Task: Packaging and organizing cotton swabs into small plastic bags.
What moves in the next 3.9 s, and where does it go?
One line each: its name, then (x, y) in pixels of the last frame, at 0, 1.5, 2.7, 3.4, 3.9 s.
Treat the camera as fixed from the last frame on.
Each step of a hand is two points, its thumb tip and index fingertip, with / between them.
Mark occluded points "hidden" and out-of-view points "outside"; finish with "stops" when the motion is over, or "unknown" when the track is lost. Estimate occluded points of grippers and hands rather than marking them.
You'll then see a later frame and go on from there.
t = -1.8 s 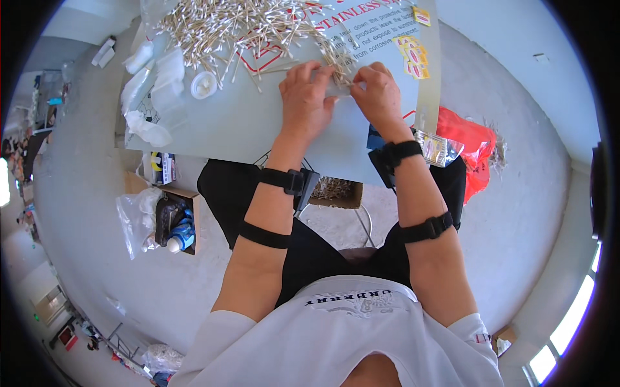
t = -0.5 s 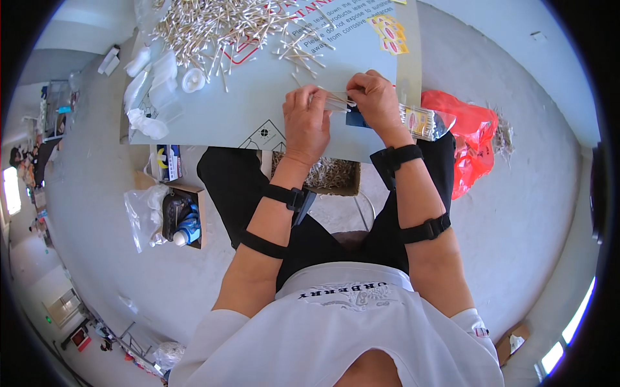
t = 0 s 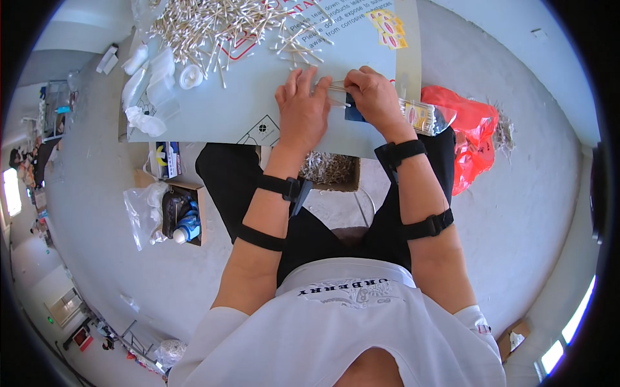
bunch of wooden cotton swabs: (337, 95) (333, 98) (338, 101) (335, 109) (335, 109)
left hand: (324, 101)/(330, 80) (319, 72)/(325, 66) (325, 96)/(328, 89) (308, 86)/(310, 70) (303, 66)/(309, 57)
right hand: (349, 86)/(350, 86) (345, 91)/(346, 87) (347, 113)/(351, 97) (339, 71)/(341, 61) (327, 62)/(331, 56)

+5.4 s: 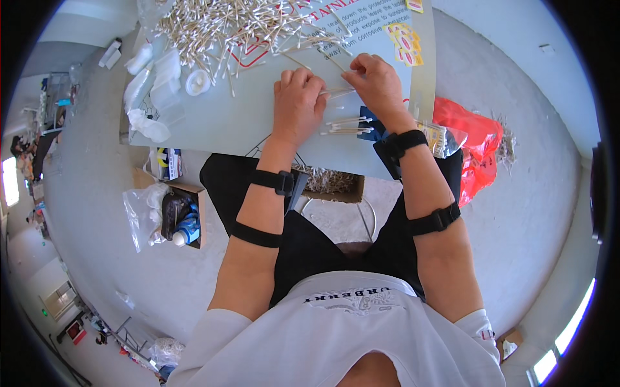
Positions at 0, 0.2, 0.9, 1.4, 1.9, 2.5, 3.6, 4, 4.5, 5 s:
bunch of wooden cotton swabs: (348, 126) (348, 126) (348, 126) (348, 126) (348, 126) (348, 126) (348, 126) (348, 126) (354, 118) (350, 108)
left hand: (322, 100)/(324, 90) (329, 108)/(329, 92) (333, 108)/(332, 99) (327, 63)/(322, 29) (322, 60)/(307, 26) (305, 58)/(302, 29) (285, 69)/(286, 60) (331, 67)/(331, 65) (357, 135)/(348, 95) (318, 100)/(312, 74)
right hand: (348, 76)/(352, 73) (351, 68)/(352, 68) (354, 92)/(356, 90) (339, 50)/(340, 42) (354, 56)/(358, 55) (353, 64)/(356, 59) (347, 75)/(349, 72) (353, 83)/(354, 79) (385, 104)/(385, 99) (391, 97)/(384, 85)

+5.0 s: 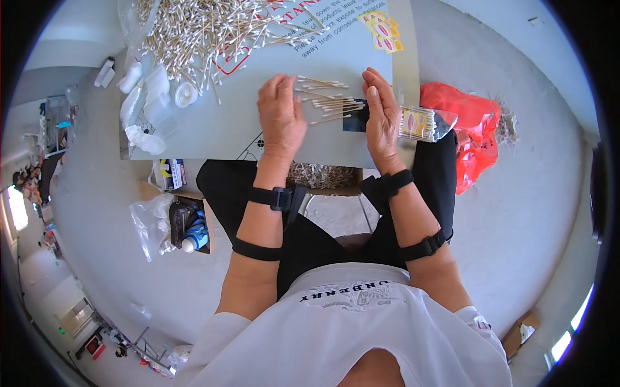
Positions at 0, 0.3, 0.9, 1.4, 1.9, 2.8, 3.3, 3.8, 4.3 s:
bunch of wooden cotton swabs: (334, 103) (336, 103) (337, 103) (340, 103) (342, 103) (338, 99) (349, 101) (344, 109) (347, 110)
left hand: (302, 98)/(292, 74) (309, 94)/(311, 85) (314, 82)/(314, 78) (325, 93)/(326, 88) (327, 98)/(326, 95) (335, 146)/(338, 133) (352, 115)/(337, 77) (322, 104)/(327, 93) (332, 93)/(331, 86)
right hand: (373, 87)/(366, 75) (370, 83)/(363, 73) (368, 84)/(361, 76) (376, 86)/(365, 78) (373, 88)/(364, 80) (381, 84)/(368, 76) (367, 69)/(357, 59) (382, 88)/(370, 74) (381, 88)/(370, 74)

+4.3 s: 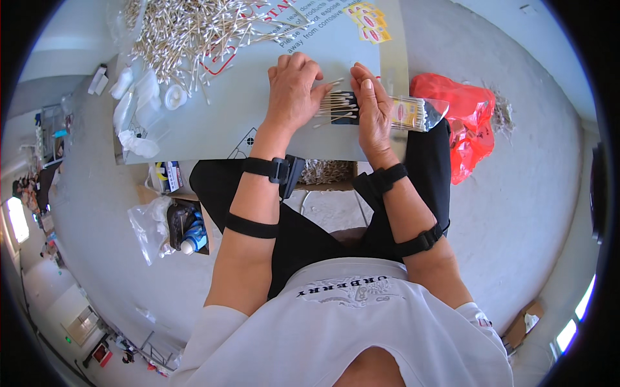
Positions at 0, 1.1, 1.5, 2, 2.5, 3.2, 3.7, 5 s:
left hand: (320, 87)/(318, 80) (304, 84)/(307, 77) (301, 87)/(301, 83) (296, 85)/(302, 79) (326, 107)/(325, 84) (342, 128)/(324, 83) unknown
right hand: (368, 79)/(358, 66) (365, 78)/(355, 68) (335, 95)/(337, 92) (340, 70)/(338, 68) (356, 86)/(349, 77) (346, 101)/(347, 102) (349, 95)/(351, 93) (358, 114)/(354, 109)

